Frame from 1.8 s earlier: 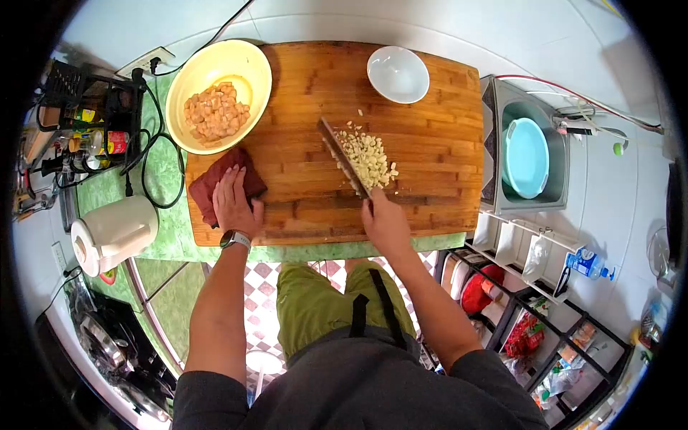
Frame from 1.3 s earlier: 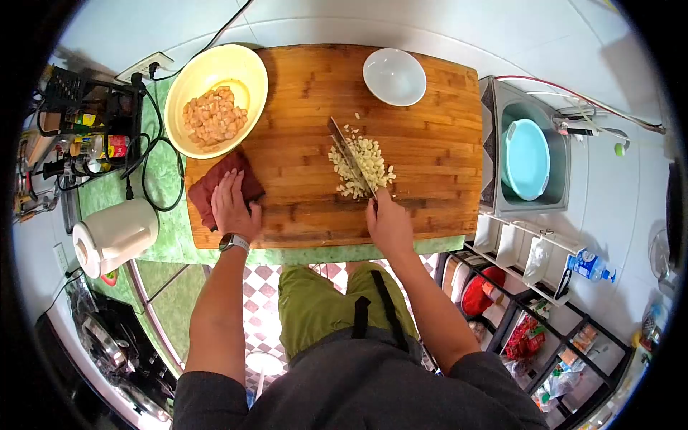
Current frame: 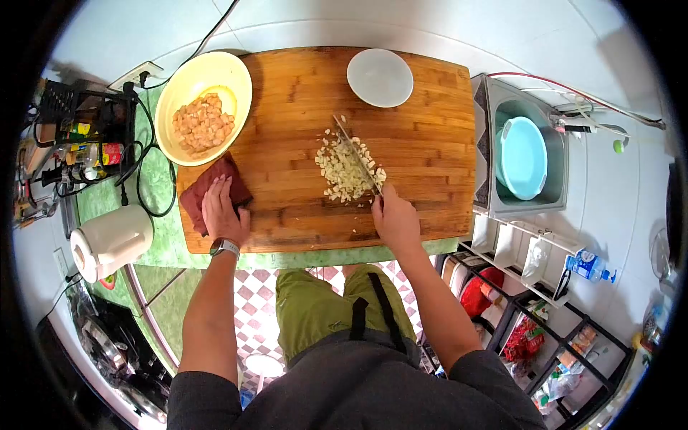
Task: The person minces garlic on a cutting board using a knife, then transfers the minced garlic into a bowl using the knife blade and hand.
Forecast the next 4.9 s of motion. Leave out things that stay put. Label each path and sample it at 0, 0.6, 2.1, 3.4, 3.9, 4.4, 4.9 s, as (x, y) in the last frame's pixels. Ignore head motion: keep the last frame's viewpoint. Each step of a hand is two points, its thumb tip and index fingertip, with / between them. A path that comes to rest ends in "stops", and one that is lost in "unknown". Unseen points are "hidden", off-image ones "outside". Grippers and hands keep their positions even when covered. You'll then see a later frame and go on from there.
steel cleaver with dark handle: (358, 157) (344, 160) (363, 153) (371, 155) (384, 181) (339, 170) (333, 170)
right hand: (378, 201)/(387, 199) (368, 202)/(377, 200) (386, 195)/(394, 193) (399, 191)/(407, 188) (388, 228)/(396, 228) (345, 217)/(355, 219) (346, 214)/(354, 214)

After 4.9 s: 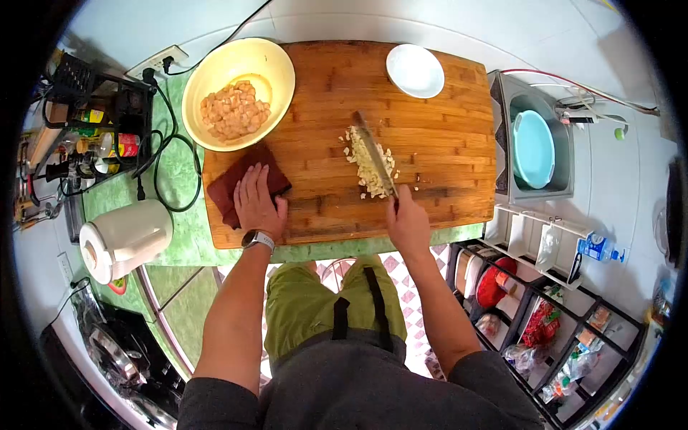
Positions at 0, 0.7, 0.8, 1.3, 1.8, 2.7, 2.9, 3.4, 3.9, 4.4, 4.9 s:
steel cleaver with dark handle: (375, 156) (361, 165) (361, 162) (355, 165) (350, 164) (330, 189) (349, 176) (384, 152) (397, 144) (376, 149) (379, 148)
right hand: (389, 199)/(397, 198) (382, 207)/(391, 205) (380, 207)/(388, 205) (373, 210)/(381, 206) (369, 211)/(378, 209) (354, 227)/(363, 223) (373, 218)/(381, 213) (400, 195)/(409, 194) (410, 187)/(417, 186) (401, 190)/(408, 187) (404, 190)/(411, 187)

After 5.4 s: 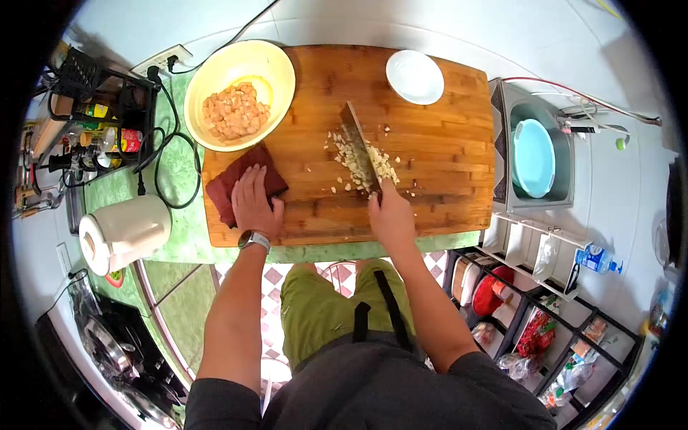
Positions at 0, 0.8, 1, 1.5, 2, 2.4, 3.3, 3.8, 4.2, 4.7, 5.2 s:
steel cleaver with dark handle: (360, 149) (348, 153) (345, 159) (359, 161) (327, 176) (381, 157) (373, 165) (385, 153) (384, 152) (374, 163) (390, 140)
right hand: (373, 194)/(382, 194) (357, 197)/(366, 197) (354, 207)/(364, 207) (364, 209)/(373, 210) (337, 221)/(345, 219) (391, 205)/(400, 205) (393, 210)/(401, 205) (408, 193)/(416, 191) (407, 193)/(415, 190) (400, 202)/(407, 198) (416, 180)/(423, 177)

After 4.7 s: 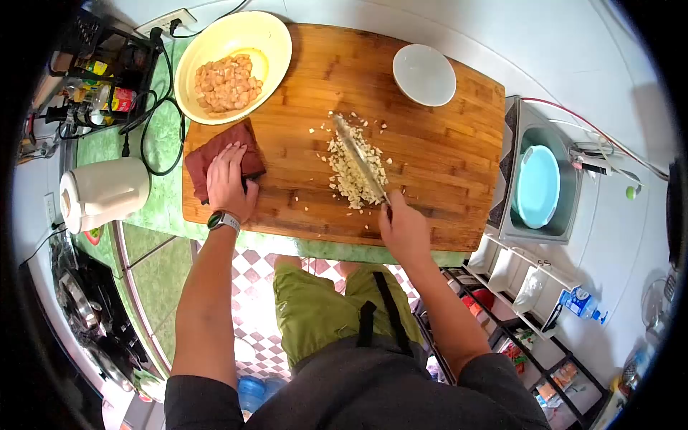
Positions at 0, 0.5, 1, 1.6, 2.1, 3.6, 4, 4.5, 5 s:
steel cleaver with dark handle: (361, 160) (383, 138) (368, 151) (361, 167) (328, 180) (344, 168) (317, 197) (336, 190) (352, 177)
dark red folded cloth: (225, 159) (225, 159) (225, 159) (225, 159) (217, 159) (206, 159) (209, 166) (211, 171) (214, 171)
left hand: (245, 180)/(242, 147) (244, 180)/(242, 146) (244, 176)/(241, 142) (245, 179)/(243, 146) (224, 170)/(226, 147) (193, 178)/(192, 159) (209, 186)/(212, 161) (217, 193)/(218, 163) (219, 193)/(219, 163)
right hand: (382, 208)/(391, 205) (404, 187)/(412, 185) (391, 197)/(400, 196) (383, 211)/(392, 209) (352, 229)/(362, 224) (356, 217)/(363, 211) (345, 240)/(352, 232) (369, 230)/(377, 222) (387, 215)/(392, 203)

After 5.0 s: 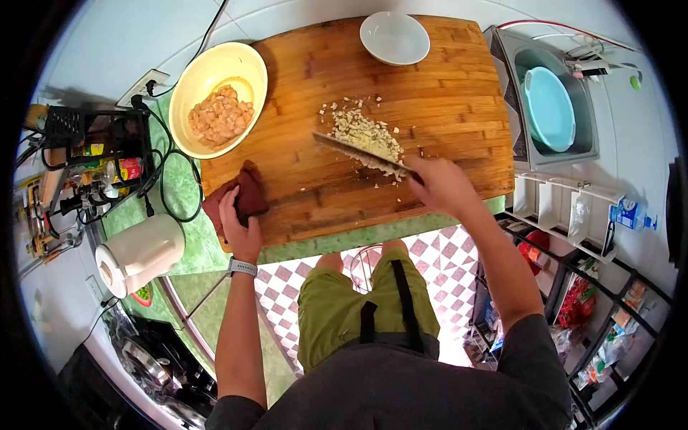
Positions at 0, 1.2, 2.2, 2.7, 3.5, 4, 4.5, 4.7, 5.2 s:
steel cleaver with dark handle: (364, 156) (329, 197) (376, 138) (355, 114) (334, 124) (363, 125) (392, 136) (400, 138) (407, 135)
left hand: (248, 216)/(238, 188) (250, 220)/(239, 191) (264, 209)/(254, 175) stops
right hand: (411, 180)/(411, 168) (384, 200)/(385, 191) (399, 177)/(411, 176) (366, 164)/(380, 163) (349, 173)/(360, 170) (380, 177)/(391, 175) (400, 185)/(413, 183) (409, 187)/(420, 187) (414, 183)/(423, 181)

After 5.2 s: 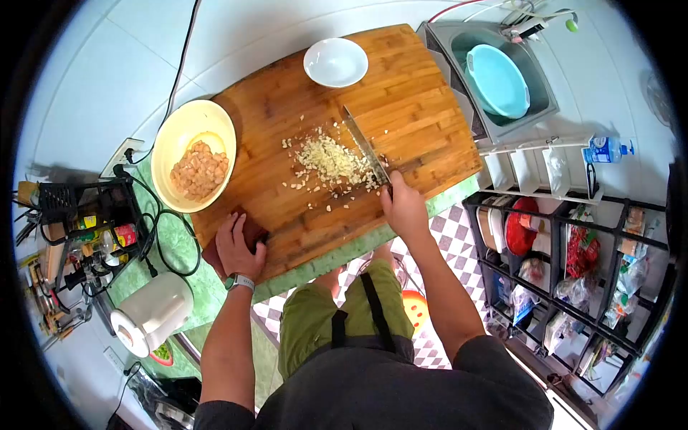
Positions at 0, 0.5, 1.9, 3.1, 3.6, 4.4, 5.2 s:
steel cleaver with dark handle: (367, 147) (371, 146) (323, 157) (318, 185) (325, 150) (301, 164) (368, 145)
right hand: (384, 188)/(392, 184) (388, 187)/(396, 182) (345, 198)/(355, 193) (359, 206)/(364, 197) (350, 191)/(359, 185) (324, 205)/(332, 201) (379, 190)/(387, 189)

